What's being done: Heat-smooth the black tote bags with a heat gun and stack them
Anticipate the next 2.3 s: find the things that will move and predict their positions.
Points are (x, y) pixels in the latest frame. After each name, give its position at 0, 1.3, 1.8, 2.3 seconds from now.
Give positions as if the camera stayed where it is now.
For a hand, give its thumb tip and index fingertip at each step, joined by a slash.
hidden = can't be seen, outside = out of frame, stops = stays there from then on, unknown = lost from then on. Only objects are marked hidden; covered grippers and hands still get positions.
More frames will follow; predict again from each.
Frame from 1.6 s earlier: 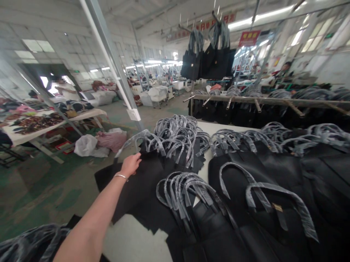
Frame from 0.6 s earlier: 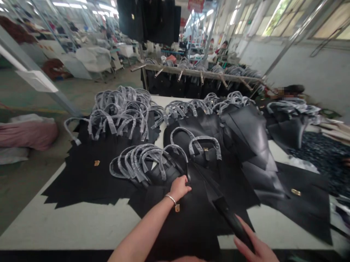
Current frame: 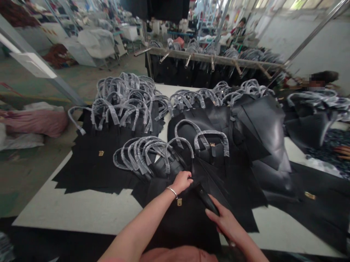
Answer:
black heat gun: (211, 206) hidden hidden (214, 222)
black tote bag with gold clasp: (179, 210) (180, 205) (141, 174) (80, 161)
left hand: (191, 180)/(192, 180) (157, 186)/(155, 183) (107, 149)/(110, 147) (116, 145)/(118, 144)

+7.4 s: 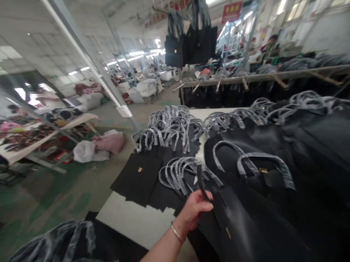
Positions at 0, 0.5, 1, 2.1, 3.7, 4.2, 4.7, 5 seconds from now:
black heat gun: hidden hidden hidden (255, 218) hidden outside (225, 239) (230, 247)
black tote bag with gold clasp: (221, 233) (126, 186) (133, 192) stops
black tote bag with gold clasp: hidden (229, 236) (229, 236) (234, 249) (258, 249) (234, 243) (240, 239) (241, 236)
left hand: (213, 207)/(210, 200) (123, 159)/(120, 169) (192, 185)/(195, 182) (224, 197)/(229, 194) (244, 223)/(254, 236) (203, 206)/(209, 207) (210, 211)/(209, 210) (211, 211)/(209, 210)

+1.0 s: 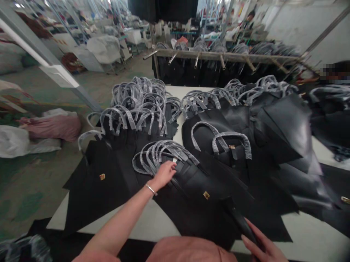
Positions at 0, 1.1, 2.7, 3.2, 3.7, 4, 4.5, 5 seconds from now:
black heat gun: hidden (225, 188) hidden (256, 222) (202, 210) (206, 216) (223, 205) (210, 193)
black tote bag with gold clasp: (203, 205) (208, 215) (235, 222) (208, 211) (213, 206) (213, 204) (190, 209) (192, 211)
left hand: (172, 169)/(175, 165) (201, 174)/(205, 171) (224, 202)/(231, 211) (182, 186)/(188, 186) (188, 189)/(187, 187) (189, 188)/(188, 188) (175, 182)/(172, 180) (187, 184)/(185, 176)

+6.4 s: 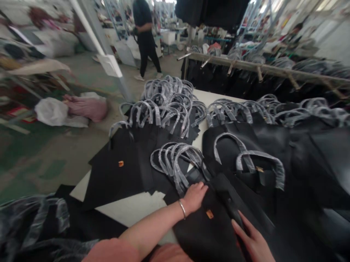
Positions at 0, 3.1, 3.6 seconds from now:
black tote bag with gold clasp: (208, 224) (134, 193) (134, 194)
left hand: (202, 197)/(207, 190) (131, 145)/(128, 147) (134, 146)/(130, 149)

